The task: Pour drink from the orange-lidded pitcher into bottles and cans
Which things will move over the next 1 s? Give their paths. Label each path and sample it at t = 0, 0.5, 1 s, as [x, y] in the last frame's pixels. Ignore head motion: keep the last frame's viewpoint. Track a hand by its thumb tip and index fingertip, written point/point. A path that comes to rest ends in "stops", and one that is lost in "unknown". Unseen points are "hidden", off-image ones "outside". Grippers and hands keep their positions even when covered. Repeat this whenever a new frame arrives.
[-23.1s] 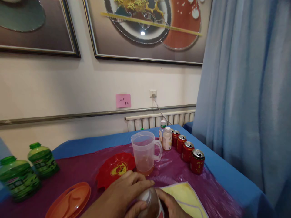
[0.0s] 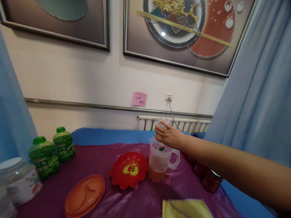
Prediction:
clear bottle with green neck ring: [164, 132] [170, 129] [180, 161]
right hand: [159, 137]/[155, 137] [170, 133]/[164, 130] [180, 166]/[179, 148]

